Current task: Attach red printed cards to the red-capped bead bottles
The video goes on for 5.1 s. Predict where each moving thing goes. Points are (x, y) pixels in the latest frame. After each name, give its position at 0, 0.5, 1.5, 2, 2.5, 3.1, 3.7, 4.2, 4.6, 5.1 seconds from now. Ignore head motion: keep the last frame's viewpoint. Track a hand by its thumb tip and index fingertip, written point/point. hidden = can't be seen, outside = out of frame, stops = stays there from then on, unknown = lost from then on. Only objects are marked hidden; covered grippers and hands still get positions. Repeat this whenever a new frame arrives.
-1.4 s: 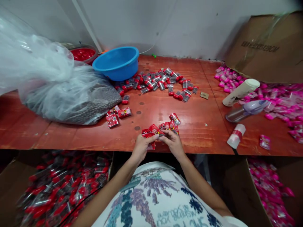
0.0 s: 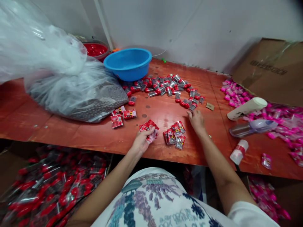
red-capped bead bottle: (191, 107) (191, 115) (169, 136) (165, 136) (166, 139) (167, 141) (166, 141) (167, 140) stops
left hand: (155, 129)/(153, 127) (152, 130)/(151, 128) (156, 129)/(156, 129) (157, 129)/(155, 130) (161, 134)/(158, 132) (163, 138)/(160, 138) (165, 143)/(161, 138) (164, 140)/(158, 139) (164, 139)/(159, 139) (165, 136)/(159, 137)
right hand: (189, 112)/(192, 112) (190, 117)/(192, 110) (168, 140)/(170, 128) (165, 142)/(166, 131) (164, 144)/(165, 134) (163, 146)/(166, 137) (163, 147)/(164, 141) (165, 146)/(168, 140) (163, 144)/(165, 138) (163, 142)/(165, 138)

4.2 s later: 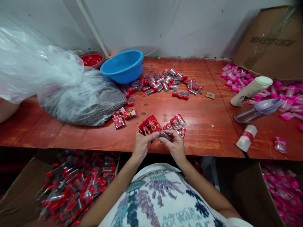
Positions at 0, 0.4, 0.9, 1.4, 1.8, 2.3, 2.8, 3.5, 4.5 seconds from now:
left hand: (159, 132)/(153, 133) (159, 132)/(154, 132) (159, 129)/(154, 131) (160, 129)/(155, 131) (158, 130)/(155, 131) (157, 130)/(153, 130) (158, 128)/(155, 127) (157, 127)/(155, 127) (153, 127)/(151, 125)

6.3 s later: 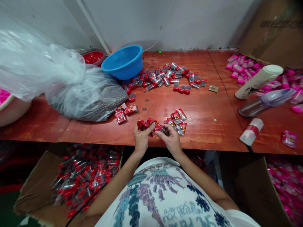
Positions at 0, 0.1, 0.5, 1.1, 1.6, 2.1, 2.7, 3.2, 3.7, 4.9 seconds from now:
stack of red printed cards: (143, 125) (143, 125) (149, 127) (143, 119) (145, 124) (140, 126) (141, 126) (144, 126) (140, 124) (136, 130)
red-capped bead bottle: (160, 129) (161, 129) (161, 128) (164, 125) (161, 126) (154, 129) (153, 129) (154, 131) (155, 128) (153, 130)
left hand: (155, 124)/(151, 125) (155, 124)/(152, 126) (157, 127)/(152, 127) (152, 119)/(148, 117) (153, 123)/(151, 123) (150, 126)/(150, 127) (150, 129)/(148, 128) (152, 129)/(150, 129) (148, 122)/(148, 123) (145, 129)/(145, 126)
right hand: (157, 132)/(159, 127) (157, 133)/(159, 128) (158, 132)/(159, 126) (162, 128)/(163, 122) (159, 128)/(160, 122) (154, 134)/(154, 122) (151, 133)/(151, 126) (151, 134)/(151, 128) (153, 131)/(153, 127) (151, 136)/(153, 129)

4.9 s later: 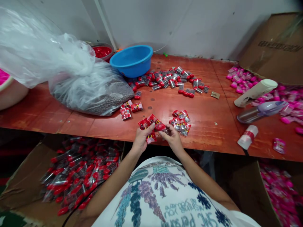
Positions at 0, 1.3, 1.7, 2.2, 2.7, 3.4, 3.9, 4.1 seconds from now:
stack of red printed cards: (146, 125) (147, 123) (150, 125) (147, 123) (148, 124) (151, 126) (151, 127) (154, 131)
left hand: (156, 125)/(154, 123) (161, 127)/(157, 126) (163, 129)/(160, 125) (159, 122)/(156, 123) (164, 127)/(161, 127) (166, 129)/(162, 127) (166, 129)/(163, 132) (167, 131)/(163, 133)
right hand: (160, 133)/(161, 127) (162, 133)/(162, 127) (166, 129)/(167, 125) (165, 131)/(166, 126) (164, 132)/(166, 127) (167, 131)/(168, 126) (168, 131)/(167, 128) (170, 131)/(171, 127)

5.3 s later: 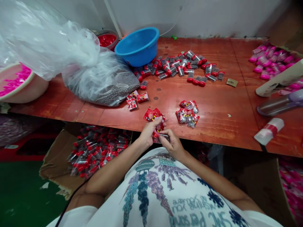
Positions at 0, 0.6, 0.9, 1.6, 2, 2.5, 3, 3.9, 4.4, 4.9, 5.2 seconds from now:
stack of red printed cards: (153, 118) (151, 128) (149, 128) (151, 130) (150, 130) (150, 129) (153, 126) (158, 120) (162, 115) (160, 113) (162, 115)
red-capped bead bottle: (162, 135) (168, 124) (170, 125) (171, 126) (172, 127) (172, 126) (172, 123) (175, 116) (180, 109) stops
left hand: (164, 116)/(164, 116) (165, 123)/(162, 119) (163, 120)/(161, 120) (167, 126)/(161, 121) (166, 126)/(162, 127) (167, 126)/(161, 127) unknown
right hand: (160, 138)/(160, 135) (170, 128)/(168, 119) (171, 127)/(168, 120) (167, 131)/(168, 124) (168, 130)/(168, 126) (167, 130)/(167, 125) (170, 127)/(170, 123) (172, 123)/(174, 117) (174, 118)/(178, 111) (175, 118)/(176, 110) (174, 119)/(177, 115)

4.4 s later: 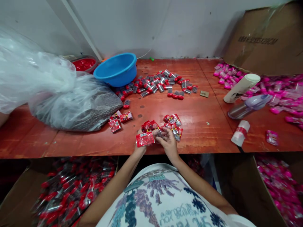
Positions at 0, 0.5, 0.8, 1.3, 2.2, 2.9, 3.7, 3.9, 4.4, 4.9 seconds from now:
stack of red printed cards: (146, 136) (144, 134) (146, 136) (147, 133) (148, 127) (139, 127) (141, 132) (140, 134) stops
red-capped bead bottle: (160, 131) (161, 131) (161, 132) (169, 128) (158, 119) (158, 119) hidden hidden hidden hidden
red-capped bead bottle: (181, 96) (181, 96) (181, 96) (181, 96) (181, 96) (181, 97) (158, 122) (158, 123) (155, 131) (157, 129)
left hand: (158, 131)/(154, 129) (158, 130)/(154, 131) (161, 134)/(157, 134) (159, 131)/(155, 127) (150, 122)/(152, 122) (142, 123)/(142, 122) (148, 128)/(147, 127) (147, 131)/(145, 129) (144, 127)/(143, 127) (145, 127)/(143, 127)
right hand: (158, 136)/(162, 129) (159, 136)/(160, 128) (158, 137)/(161, 132) (167, 132)/(170, 124) (155, 123)/(153, 123) (181, 98)/(177, 97) (152, 128)/(155, 122) (152, 128)/(155, 122) (154, 134)/(153, 129) (156, 131)/(156, 126)

